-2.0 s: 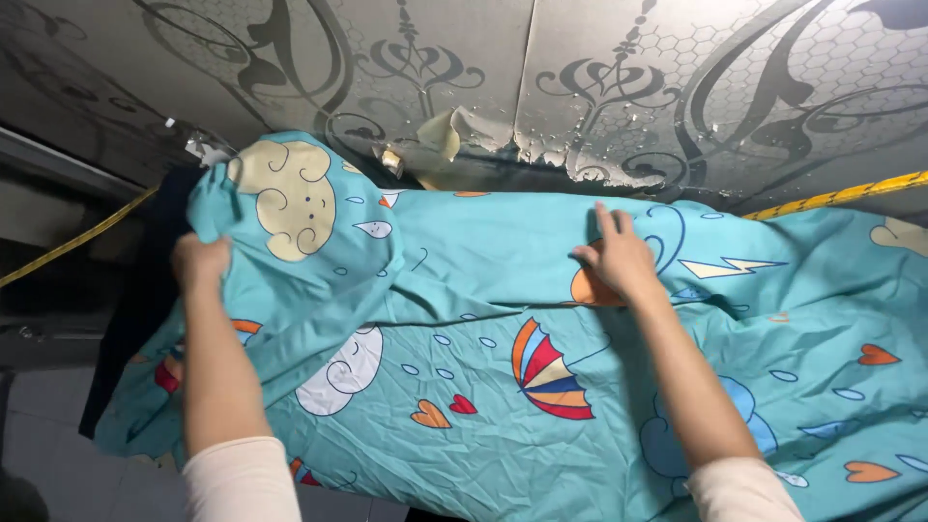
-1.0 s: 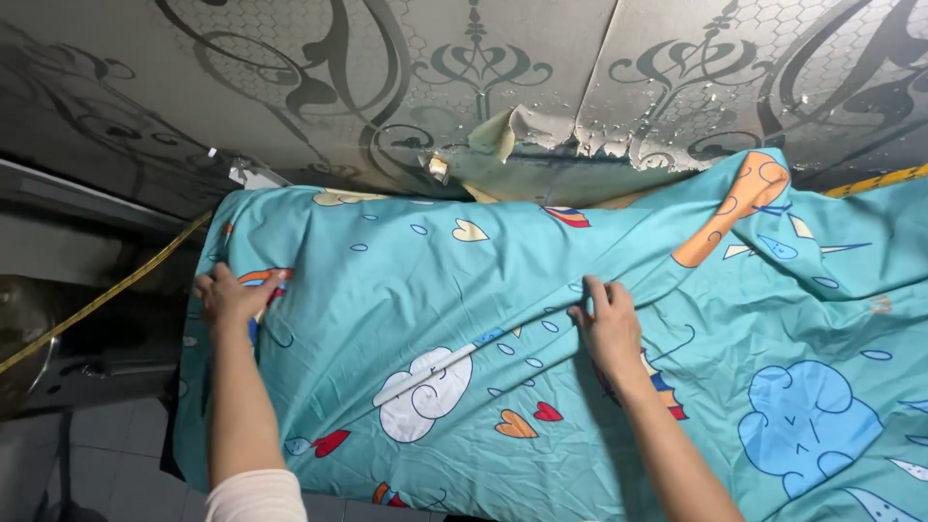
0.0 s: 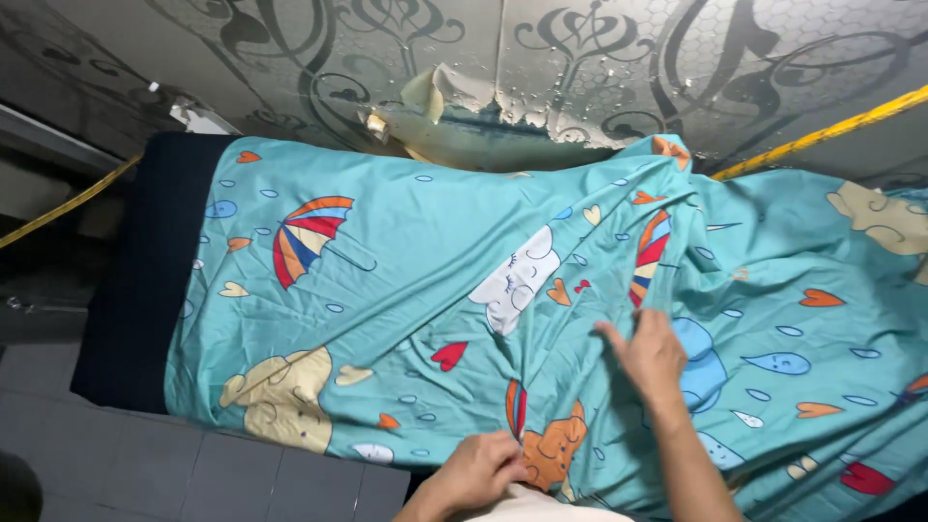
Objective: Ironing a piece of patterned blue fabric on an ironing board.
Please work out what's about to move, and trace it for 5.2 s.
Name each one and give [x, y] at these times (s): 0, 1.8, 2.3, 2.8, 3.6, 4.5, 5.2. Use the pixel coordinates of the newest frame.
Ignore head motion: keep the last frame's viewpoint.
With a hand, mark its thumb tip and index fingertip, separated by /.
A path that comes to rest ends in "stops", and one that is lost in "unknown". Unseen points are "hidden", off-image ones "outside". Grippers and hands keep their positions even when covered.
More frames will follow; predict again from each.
patterned blue fabric: [536, 319] [507, 316] [612, 329] [528, 303] [538, 306] [458, 303] [459, 268]
black iron with wooden handle: hidden outside [922, 405] [912, 480] [430, 306] [441, 233] [226, 167]
left hand: [513, 455]/[501, 450] [862, 425]/[845, 400] [449, 298]/[402, 260] [508, 484]/[510, 453] [224, 378]/[197, 393] [231, 138]/[231, 141] [66, 166]/[48, 164]
right hand: [601, 321]/[636, 315] [903, 346]/outside unknown

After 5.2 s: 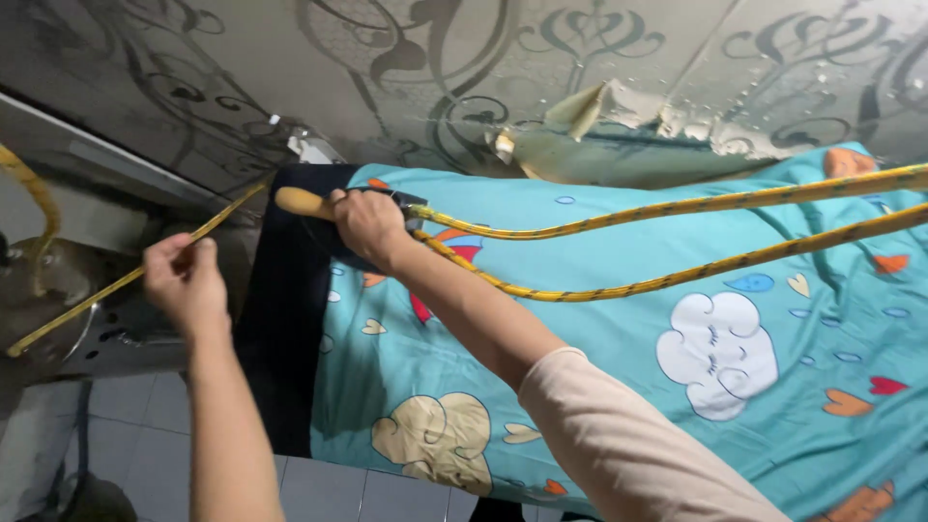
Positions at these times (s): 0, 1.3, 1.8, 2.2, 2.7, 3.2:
patterned blue fabric: [638, 334] [638, 334] [657, 343] [661, 305] [605, 335] [664, 342]
black iron with wooden handle: [355, 225] [416, 209] [494, 310] [583, 345] [396, 254] [464, 365]
left hand: [206, 239]/[189, 239] [315, 142]/[304, 134] [325, 386]/[291, 375] [307, 379]/[296, 379] [281, 406]/[267, 399] [299, 406]/[287, 412]
right hand: [343, 209]/[344, 203] [408, 184]/[409, 181] [491, 298]/[489, 292] [593, 349]/[601, 325] [390, 239]/[392, 234] [462, 356]/[465, 350]

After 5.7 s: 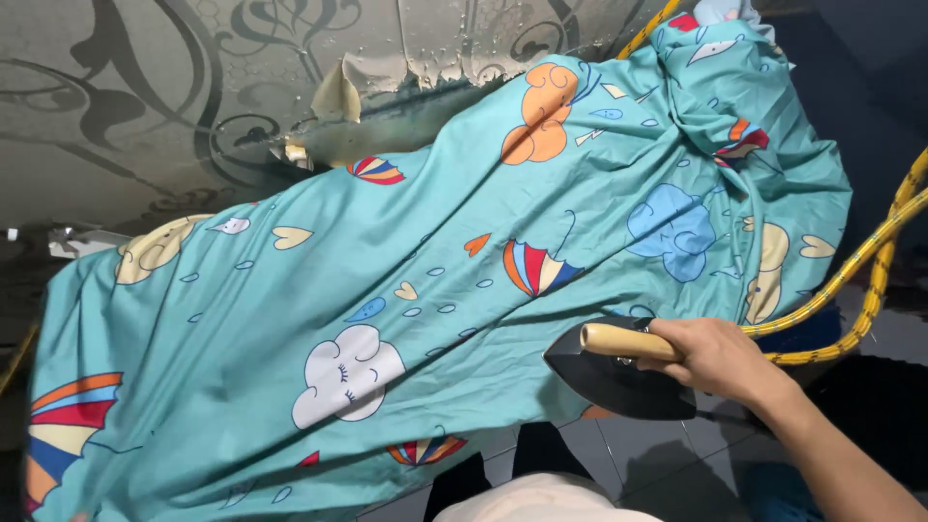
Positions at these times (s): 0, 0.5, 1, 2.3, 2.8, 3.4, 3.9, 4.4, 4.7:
patterned blue fabric: hidden [477, 306] [477, 282] [476, 330] [455, 282] [428, 316] [434, 316] [414, 328] [441, 317]
black iron with wooden handle: [626, 367] [683, 364] [649, 311] [438, 294] [561, 266] [279, 241] [343, 243] [452, 219] [283, 257]
right hand: [642, 363]/[652, 337] [705, 367]/[711, 330] [672, 314]/[685, 282] [425, 301]/[437, 277] [565, 285]/[570, 258] [261, 275]/[279, 232] [340, 224]/[343, 218] [439, 216]/[452, 191] [269, 265]/[273, 233]

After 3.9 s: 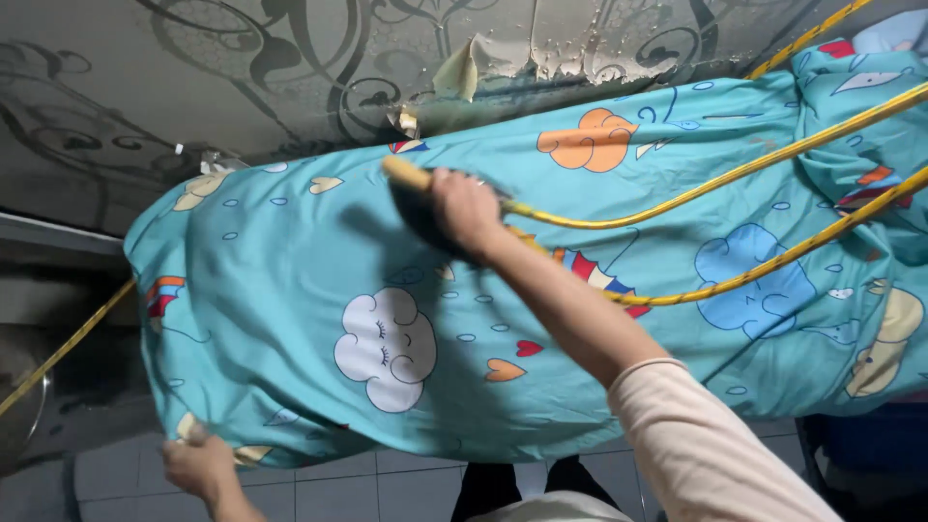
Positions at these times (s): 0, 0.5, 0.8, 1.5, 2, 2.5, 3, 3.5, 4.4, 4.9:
patterned blue fabric: [508, 297] [492, 300] [514, 298] [520, 293] [527, 295] [516, 275] [517, 262] [543, 284] stops
black iron with wooden handle: [442, 207] [549, 200] [389, 211] [431, 196] [373, 278] [566, 244] [479, 363] [324, 244] [569, 170] [514, 294]
left hand: [189, 432]/[183, 451] [84, 454]/[33, 468] [170, 293]/[159, 284] [172, 183]/[160, 192] [195, 411]/[161, 431] [211, 440]/[212, 450] [195, 427]/[191, 440] [177, 437]/[164, 446] [339, 297]/[295, 278] unknown
right hand: [443, 189]/[446, 185] [537, 194]/[553, 173] [377, 215]/[385, 188] [420, 195]/[436, 171] [346, 295]/[357, 266] [564, 230]/[579, 219] [476, 366]/[487, 350] [309, 229]/[315, 227] [566, 164]/[575, 148] [501, 288]/[503, 281]

